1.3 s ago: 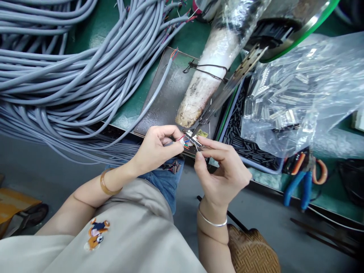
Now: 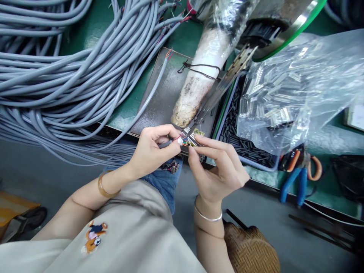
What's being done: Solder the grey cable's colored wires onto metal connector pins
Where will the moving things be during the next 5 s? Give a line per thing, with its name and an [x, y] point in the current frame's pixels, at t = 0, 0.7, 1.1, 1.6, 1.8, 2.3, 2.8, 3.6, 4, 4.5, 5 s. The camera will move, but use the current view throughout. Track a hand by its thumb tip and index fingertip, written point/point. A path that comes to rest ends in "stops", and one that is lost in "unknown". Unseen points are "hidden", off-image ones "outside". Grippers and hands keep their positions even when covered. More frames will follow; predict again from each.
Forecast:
grey cable with metal connector: [186, 138] [184, 141] [183, 143] [184, 139] [184, 136] [184, 138] [183, 146] [182, 139] [184, 137] stops
thin solder wire: hidden hidden hidden hidden hidden hidden [222, 142] [210, 128] [210, 127] hidden hidden
right hand: [190, 148]/[191, 150] [191, 150]/[193, 153] [191, 151]/[194, 154] [188, 150]/[189, 152] [187, 147]/[189, 149] [186, 148]/[188, 153] [235, 168]/[274, 171] [186, 152]/[188, 154] [187, 149]/[189, 155] [188, 146]/[189, 152] [185, 148]/[187, 155]

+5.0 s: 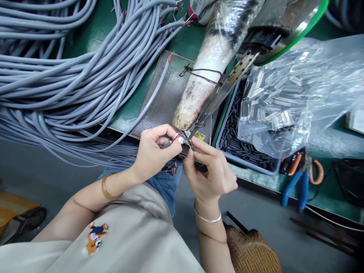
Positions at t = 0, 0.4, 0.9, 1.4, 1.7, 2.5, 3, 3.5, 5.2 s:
left hand: [185, 142]/[177, 146] [185, 141]/[178, 147] [183, 146]/[177, 149] [180, 148]/[177, 151] [183, 144]/[178, 147] [183, 145]/[177, 148] [184, 142]/[178, 148] [182, 144]/[177, 148] [182, 151]/[178, 154]
right hand: [187, 150]/[189, 157] [188, 147]/[190, 151] [189, 153]/[190, 155] [193, 156]/[195, 156] [191, 152]/[194, 157] [190, 150]/[193, 157] [191, 148]/[194, 154] [187, 151]/[189, 159] [220, 168]/[214, 169]

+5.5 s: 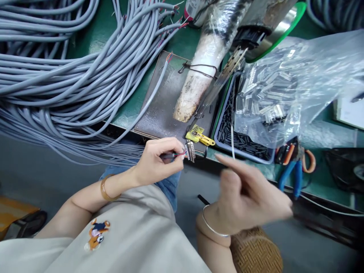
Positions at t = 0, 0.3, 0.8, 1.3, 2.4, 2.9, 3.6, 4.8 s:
grey cable with metal connector: [188, 152] [191, 160] [192, 152] [192, 149] [187, 152] [188, 156] [184, 150] [181, 152]
left hand: [181, 156]/[181, 162] [184, 165]/[189, 162] [184, 162]/[179, 159] [184, 162]/[179, 158] [181, 158]/[173, 150] [180, 160]/[175, 154] [183, 157]/[175, 157] [173, 150]/[167, 148]

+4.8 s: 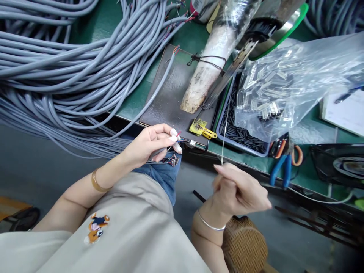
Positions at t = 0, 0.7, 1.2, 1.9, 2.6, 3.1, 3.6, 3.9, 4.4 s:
grey cable with metal connector: [188, 142] [188, 147] [189, 137] [190, 125] [193, 119] [190, 125] [191, 127] [191, 125] [194, 122]
thin solder wire: [224, 144] [216, 138] [221, 132] hidden hidden hidden [218, 117] hidden hidden
left hand: [181, 139]/[173, 138] [187, 154]/[185, 150] [186, 140]/[180, 140] [187, 129]/[180, 131] [187, 124]/[186, 127] [186, 128]/[183, 130] [185, 133]/[182, 135] [184, 130]/[183, 132] [189, 126]/[187, 128]
right hand: [220, 171]/[214, 163] [189, 151]/[188, 152] [231, 152]/[244, 147] [195, 139]/[196, 144] [197, 132]/[198, 138] [196, 137]/[198, 138] [206, 138]/[207, 143] [193, 136]/[193, 142] [195, 132]/[196, 136]

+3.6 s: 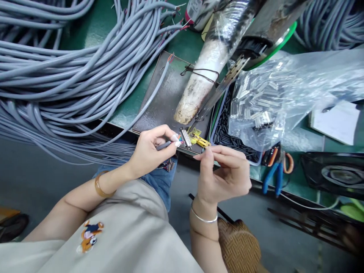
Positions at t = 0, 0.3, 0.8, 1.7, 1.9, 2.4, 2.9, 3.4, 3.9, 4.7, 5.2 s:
grey cable with metal connector: [184, 138] [184, 136] [187, 132] [188, 145] [194, 151] [183, 149] [178, 147] [195, 166] [191, 178] [181, 146] [190, 154]
thin solder wire: [211, 129] hidden hidden hidden hidden [207, 158] [227, 145] [246, 133] [232, 101] hidden hidden
small black heat-shrink sleeve: hidden hidden hidden hidden hidden hidden hidden hidden hidden [183, 166] [199, 173]
left hand: [179, 144]/[175, 146] [177, 141]/[176, 143] [182, 137]/[180, 139] [180, 155]/[181, 145] [182, 162]/[178, 158] [170, 162]/[176, 159] [166, 161]/[170, 156] [177, 174]/[183, 173] [179, 181]/[179, 183] [175, 157]/[169, 157] [181, 167]/[177, 165]
right hand: [199, 149]/[200, 155] [186, 147]/[187, 154] [188, 142]/[189, 147] [193, 152]/[195, 157] [196, 156]/[201, 158] [174, 171]/[176, 170] [162, 165]/[164, 166] [237, 149]/[228, 150] [240, 128]/[239, 132] [185, 169]/[185, 165] [201, 168]/[196, 170]

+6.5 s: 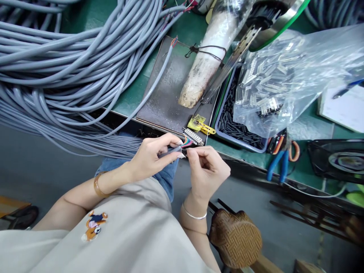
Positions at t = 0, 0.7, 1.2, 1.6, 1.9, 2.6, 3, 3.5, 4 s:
grey cable with metal connector: [191, 138] [188, 140] [184, 133] [184, 124] [188, 117] [189, 116] [190, 114] [189, 115] [188, 118]
thin solder wire: [207, 136] [209, 126] [211, 118] [203, 114] [205, 111] hidden hidden hidden hidden
left hand: [182, 154]/[181, 148] [179, 152]/[180, 154] [176, 144]/[174, 146] [177, 135]/[174, 136] [179, 127]/[177, 129] [182, 123]/[180, 128] [183, 122]/[180, 126] [181, 124]/[179, 128] [180, 127]/[177, 129]
right hand: [187, 148]/[184, 154] [196, 142]/[192, 135] [213, 149]/[207, 144] [194, 138]/[195, 138] [193, 131]/[195, 134] [192, 127]/[194, 128] [193, 123]/[194, 123] [191, 125]/[193, 125] unknown

